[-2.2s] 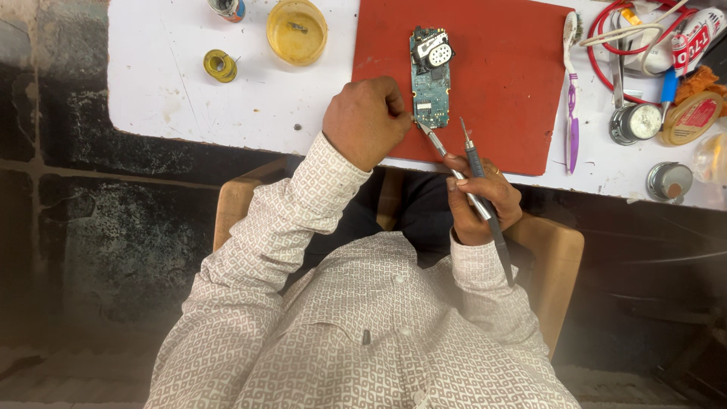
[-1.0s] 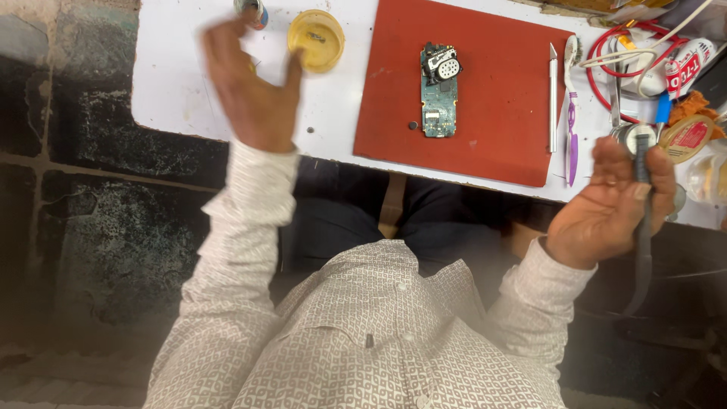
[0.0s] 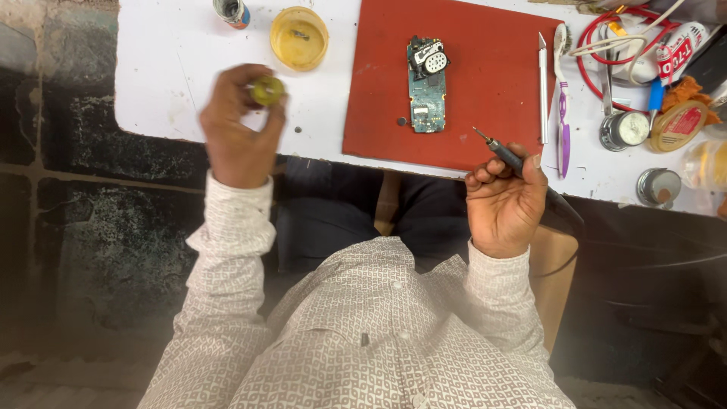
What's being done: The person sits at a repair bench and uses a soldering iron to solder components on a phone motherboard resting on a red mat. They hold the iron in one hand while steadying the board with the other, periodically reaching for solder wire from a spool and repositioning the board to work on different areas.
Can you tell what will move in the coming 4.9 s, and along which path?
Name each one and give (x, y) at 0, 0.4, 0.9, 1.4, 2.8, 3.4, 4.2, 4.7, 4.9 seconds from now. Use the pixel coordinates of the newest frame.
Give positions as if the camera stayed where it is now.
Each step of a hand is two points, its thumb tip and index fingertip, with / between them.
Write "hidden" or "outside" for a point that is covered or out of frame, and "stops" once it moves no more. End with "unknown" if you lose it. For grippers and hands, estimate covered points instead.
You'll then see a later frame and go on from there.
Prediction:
grey soldering iron: (517, 164) (501, 164) (493, 167) (492, 169) (528, 163) (499, 182) (474, 184) (462, 187) (463, 187)
yellow solder wire spool: (267, 91) (378, 132) (409, 137) (410, 136) (246, 73) (250, 83) stops
left hand: (284, 97)/(268, 73) (390, 147)/(379, 112) (415, 156)/(412, 120) (417, 156)/(413, 119) (269, 86)/(235, 62) (398, 127)/(394, 120) stops
right hand: (536, 162)/(514, 151) (516, 165)/(505, 156) (506, 163)/(491, 159) (506, 165)/(490, 161) (548, 166)/(532, 158) (500, 177)/(502, 163) (454, 171)/(466, 161) (442, 171)/(455, 162) (441, 168)/(453, 161)

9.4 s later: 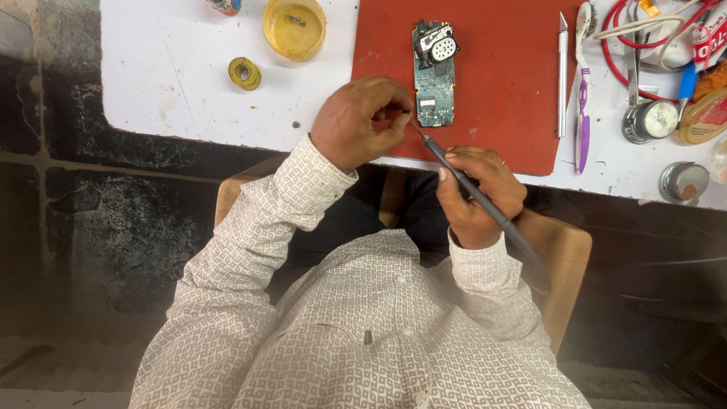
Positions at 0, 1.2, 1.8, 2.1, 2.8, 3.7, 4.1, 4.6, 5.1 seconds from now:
grey soldering iron: (465, 182) (539, 156) (526, 181) (498, 186) (482, 188) (474, 187) stops
left hand: (402, 119)/(402, 107) (410, 120)/(406, 110) (410, 127)/(411, 116) (413, 129)/(413, 122) stops
right hand: (446, 167)/(457, 158) (522, 132)/(534, 125) (509, 164)/(518, 157) (479, 169)/(490, 161) (461, 166)/(472, 159) (452, 165)/(464, 160) stops

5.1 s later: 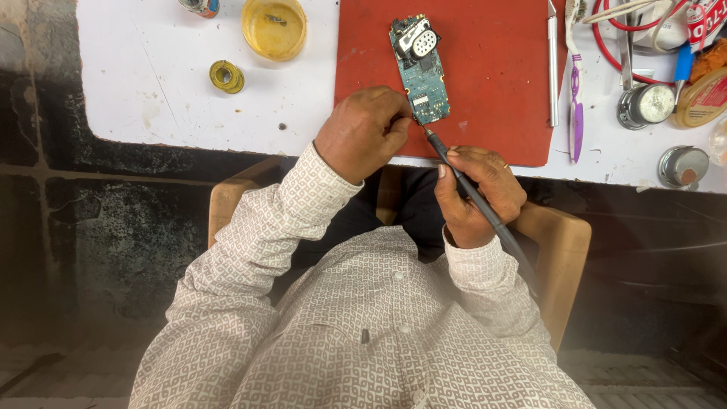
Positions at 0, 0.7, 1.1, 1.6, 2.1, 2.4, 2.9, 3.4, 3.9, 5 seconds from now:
grey soldering iron: (465, 182) (468, 181) (475, 179) (497, 144) (484, 168) (490, 127) (475, 142) (489, 156) (465, 97) (476, 77)
green phone motherboard: (420, 69) (420, 69) (420, 69) (420, 69) (420, 69) (420, 69) (420, 69) (420, 69) (420, 69) (442, 89)
tiny round black component: hidden hidden hidden hidden hidden (404, 102) (398, 105) (395, 110) (395, 116) (381, 94)
left hand: (405, 120)/(402, 117) (404, 121)/(403, 118) (405, 120)/(403, 118) (404, 120)/(403, 112) (405, 120)/(403, 112) (400, 107)/(398, 101) (393, 108)/(392, 102) (390, 114)/(389, 108) (390, 119)/(393, 109) (379, 100)/(379, 91)
right hand: (441, 160)/(452, 155) (443, 161)/(455, 155) (455, 161)/(466, 153) (479, 137)/(484, 115) (474, 155)/(484, 134) (472, 124)/(473, 101) (458, 134)/(459, 113) (470, 143)/(472, 128) (459, 101)/(439, 80) (432, 125)/(448, 60)

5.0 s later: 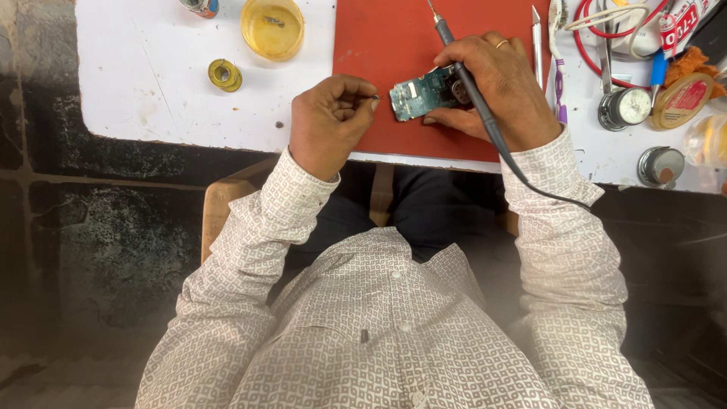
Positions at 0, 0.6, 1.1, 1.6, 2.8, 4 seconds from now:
grey soldering iron: (467, 81) (477, 81) (456, 130) (457, 137) (467, 136) (499, 109)
green phone motherboard: (435, 91) (442, 85) (427, 113) (426, 116) (427, 118) (432, 124)
left hand: (373, 102)/(374, 94) (374, 101)/(374, 93) (403, 89)/(404, 78) (414, 76)/(415, 70) (411, 77)/(411, 72) (439, 110)/(442, 90)
right hand: (425, 126)/(440, 64) (450, 111)/(464, 70) (415, 136)/(449, 118) (412, 137)/(450, 121) (426, 133)/(458, 122) (455, 101)/(485, 87)

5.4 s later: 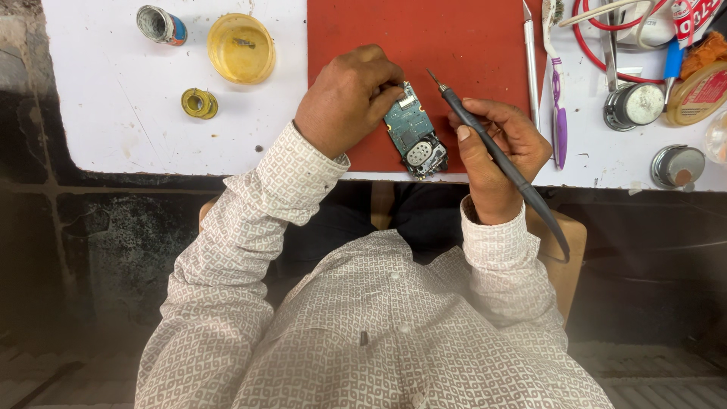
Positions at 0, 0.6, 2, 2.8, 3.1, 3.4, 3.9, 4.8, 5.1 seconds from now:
grey soldering iron: (483, 137) (471, 149) (464, 152) stops
right hand: (459, 124)/(469, 103) (449, 130)/(452, 112) (446, 132)/(449, 113) stops

